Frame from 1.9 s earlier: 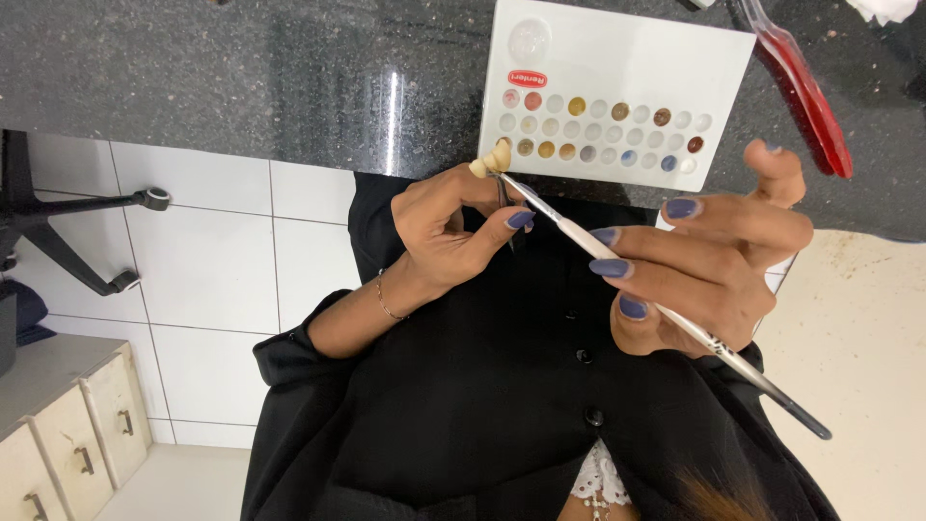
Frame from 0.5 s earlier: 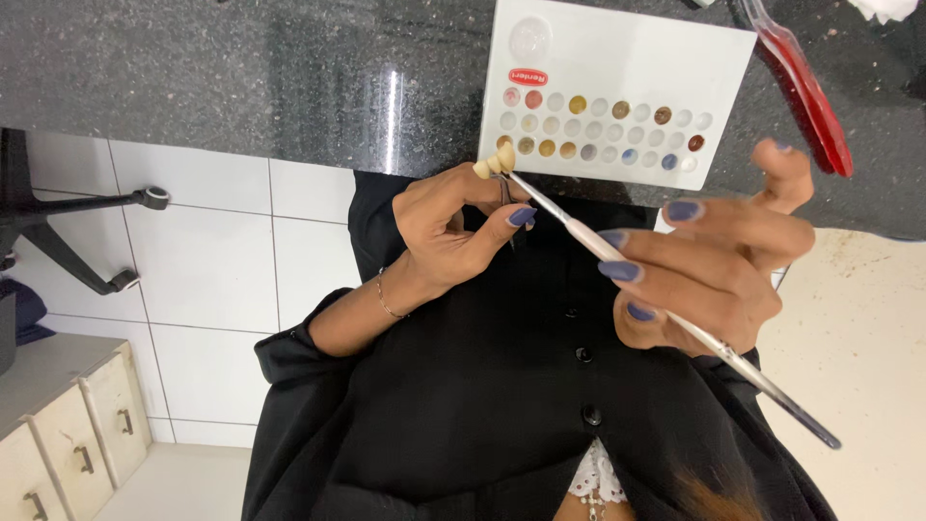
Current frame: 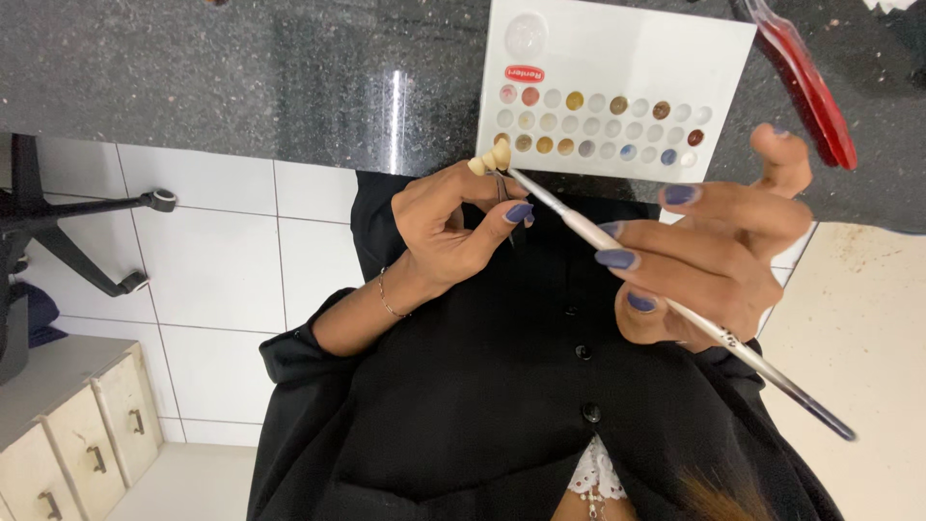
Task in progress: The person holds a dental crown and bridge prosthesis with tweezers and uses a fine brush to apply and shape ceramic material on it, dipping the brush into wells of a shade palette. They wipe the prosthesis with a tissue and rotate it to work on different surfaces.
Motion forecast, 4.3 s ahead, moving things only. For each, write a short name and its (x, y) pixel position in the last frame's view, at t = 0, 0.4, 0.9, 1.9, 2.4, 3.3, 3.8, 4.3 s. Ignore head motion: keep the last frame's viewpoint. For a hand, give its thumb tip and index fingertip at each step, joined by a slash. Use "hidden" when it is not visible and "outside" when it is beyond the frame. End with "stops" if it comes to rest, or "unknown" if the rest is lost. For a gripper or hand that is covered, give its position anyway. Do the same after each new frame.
fine white brush with dark end: (677, 307) (691, 298) (673, 285) (669, 291) (678, 292) (683, 290) (677, 297) (700, 316)
ivory dental bridge: (491, 158) (492, 139) (494, 136) (495, 142) (490, 144) (497, 147) stops
left hand: (525, 203)/(505, 192) (516, 186)/(511, 189) (518, 184)/(516, 179) (517, 184)/(513, 184) (513, 185)/(509, 186) (519, 189)/(513, 187) stops
right hand: (624, 315)/(619, 271) (654, 304)/(639, 259) (631, 280)/(622, 243) (631, 293)/(627, 253) (637, 287)/(627, 248) (634, 289)/(629, 249) (633, 295)/(629, 255) (645, 313)/(636, 270)

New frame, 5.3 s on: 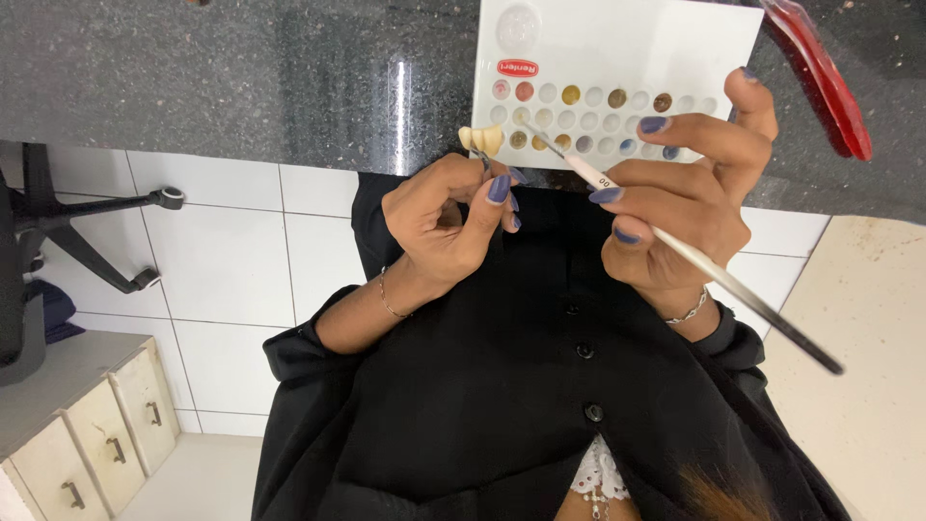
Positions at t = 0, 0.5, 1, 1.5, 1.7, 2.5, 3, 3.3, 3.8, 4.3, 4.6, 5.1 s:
fine white brush with dark end: (674, 245) (699, 296) (699, 306) (688, 304) (684, 299) (691, 314) (682, 324) (686, 327) (698, 314) (705, 313) (698, 305) (705, 303)
ivory dental bridge: (480, 139) (523, 140) (524, 143) (525, 144) (526, 143) (529, 147) (531, 148) (528, 149) (526, 148) (517, 146) stops
metal tweezers: (489, 185) (517, 184) (518, 191) (518, 191) (519, 191) (519, 199) (522, 199) (521, 198) (520, 197) stops
left hand: (501, 180)/(497, 189) (528, 179)/(519, 179) (538, 190)/(525, 183) (540, 189)/(526, 180) (541, 189)/(527, 179) (548, 197)/(525, 189) (553, 199)/(530, 186) (553, 198)/(529, 186) (549, 194)/(531, 181) (544, 187)/(526, 182) stops
right hand: (605, 235)/(611, 201) (657, 315)/(662, 261) (664, 326)/(690, 272) (632, 317)/(655, 262) (621, 304)/(647, 254) (637, 327)/(653, 272) (622, 338)/(635, 276) (634, 337)/(650, 281) (644, 322)/(659, 267) (648, 319)/(668, 267) (644, 327)/(664, 266) (639, 302)/(665, 252)

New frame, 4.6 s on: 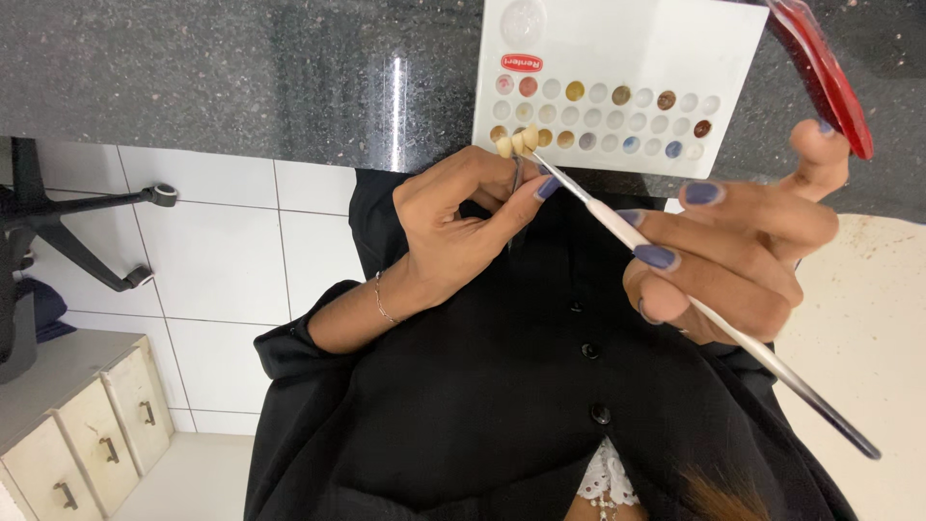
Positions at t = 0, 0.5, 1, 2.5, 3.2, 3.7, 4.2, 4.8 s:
fine white brush with dark end: (699, 304) (706, 302) (710, 299) (831, 200) (738, 217) (668, 219) (654, 219) (739, 220)
ivory dental bridge: (518, 142) (517, 142) (507, 143) (575, 207) (559, 206) (546, 199) (493, 153) (514, 144)
metal tweezers: (515, 191) (515, 189) (510, 190) (545, 230) (507, 221) (503, 216) (482, 208) (497, 181)
left hand: (544, 183)/(528, 175) (544, 182)/(528, 178) (537, 184)/(518, 185) (552, 235)/(564, 235) (524, 228)/(542, 204) (530, 223)/(534, 206) (496, 182)/(496, 180) (509, 176)/(502, 174)
right hand: (645, 325)/(665, 265) (640, 301)/(666, 251) (661, 308)/(680, 253) (794, 243)/(800, 213) (664, 198)/(646, 166) (583, 182)/(578, 158) (572, 178)/(574, 161) (680, 219)/(666, 183)

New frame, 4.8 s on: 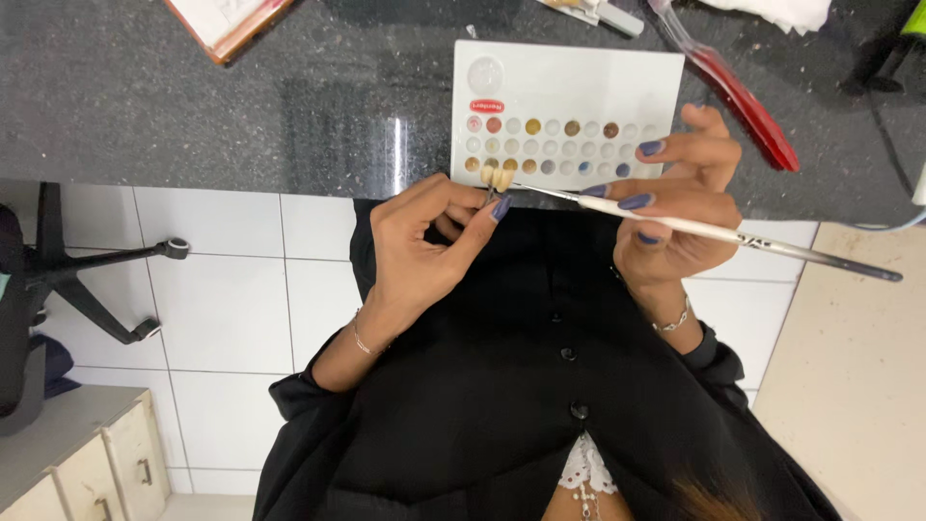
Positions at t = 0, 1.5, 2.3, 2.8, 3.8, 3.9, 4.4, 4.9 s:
fine white brush with dark end: (700, 230) (692, 242) (692, 247) (697, 249) (672, 268) (680, 269) (678, 276) (693, 262)
ivory dental bridge: (496, 178) (489, 188) (488, 192) (487, 194) (496, 200) stops
metal tweezers: (483, 211) (475, 218) (474, 221) (473, 223) (476, 230) stops
right hand: (646, 232)/(634, 203) (625, 248)/(615, 215) (623, 254)/(615, 223) (632, 259)/(617, 227) (608, 263)/(598, 236) (610, 267)/(595, 239) (605, 269)/(593, 243) (620, 259)/(607, 233)

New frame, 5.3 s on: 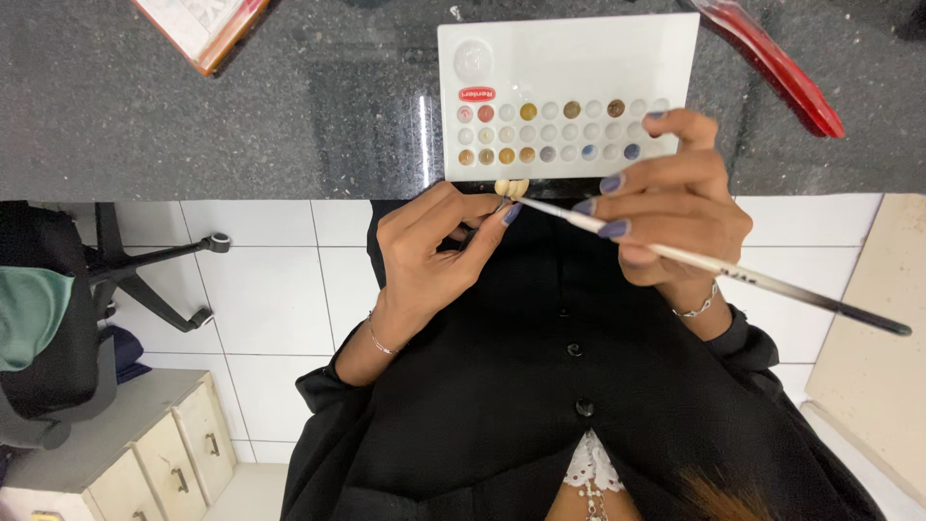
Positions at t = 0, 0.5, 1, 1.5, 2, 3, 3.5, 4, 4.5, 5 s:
fine white brush with dark end: (708, 263) (679, 207) (641, 232) (711, 239) (713, 228) (649, 218) (652, 216) (730, 241) (731, 252) (734, 290)
ivory dental bridge: (511, 188) (506, 190) (464, 174) (501, 178) (509, 183) (525, 204) stops
metal tweezers: (489, 220) (486, 222) (460, 205) (479, 214) (485, 215) (490, 233) stops
left hand: (506, 208)/(500, 201) (503, 211)/(494, 210) (469, 198)/(464, 198) (496, 198)/(488, 193) (500, 202)/(490, 197) (515, 219)/(506, 217) stops
right hand: (623, 249)/(609, 219) (629, 195)/(616, 175) (559, 208)/(558, 196) (632, 241)/(613, 219) (627, 228)/(617, 203) (560, 200)/(569, 185) (577, 202)/(577, 188) (649, 247)/(629, 216) (648, 256)/(627, 223) (636, 286)/(619, 247)

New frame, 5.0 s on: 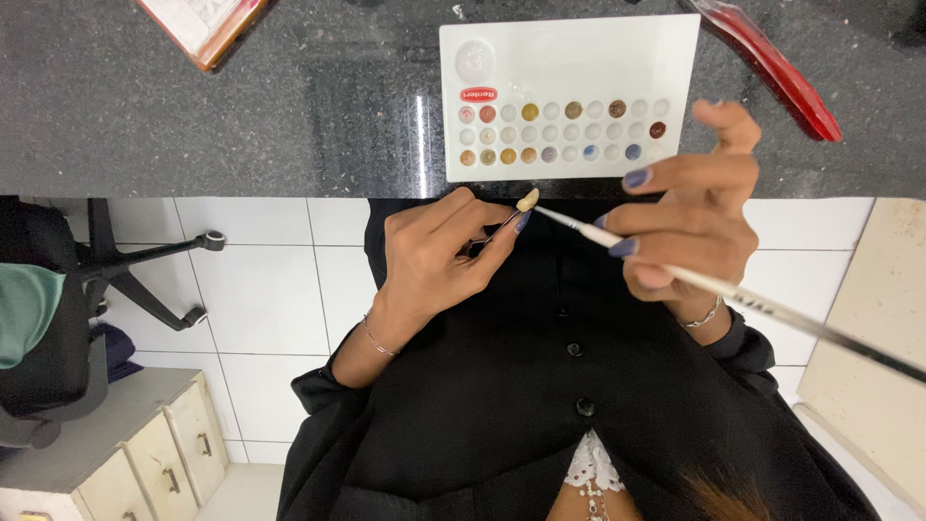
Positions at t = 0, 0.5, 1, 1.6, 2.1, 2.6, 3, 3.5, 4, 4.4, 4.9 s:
fine white brush with dark end: (731, 292) (721, 308) (714, 311) (718, 319) (657, 228) (651, 226) (655, 221) (718, 249) (723, 241) (721, 272) (718, 304)
ivory dental bridge: (528, 200) (529, 199) (529, 200) (530, 199) (540, 218) (537, 224) (501, 189) (511, 194) stops
left hand: (517, 217)/(507, 218) (517, 216)/(507, 219) (517, 216)/(505, 219) (517, 216)/(507, 218) (526, 234)/(517, 231) (525, 238)/(514, 237) (500, 212)/(489, 215) (510, 213)/(498, 213) stops
right hand: (634, 288)/(617, 249) (607, 291)/(606, 251) (593, 291)/(597, 252) (600, 297)/(603, 255) (579, 218)/(581, 196) (558, 207)/(562, 192) (576, 197)/(576, 187) (619, 244)/(612, 217) (629, 245)/(624, 215) (611, 265)/(604, 233) (598, 280)/(595, 246)

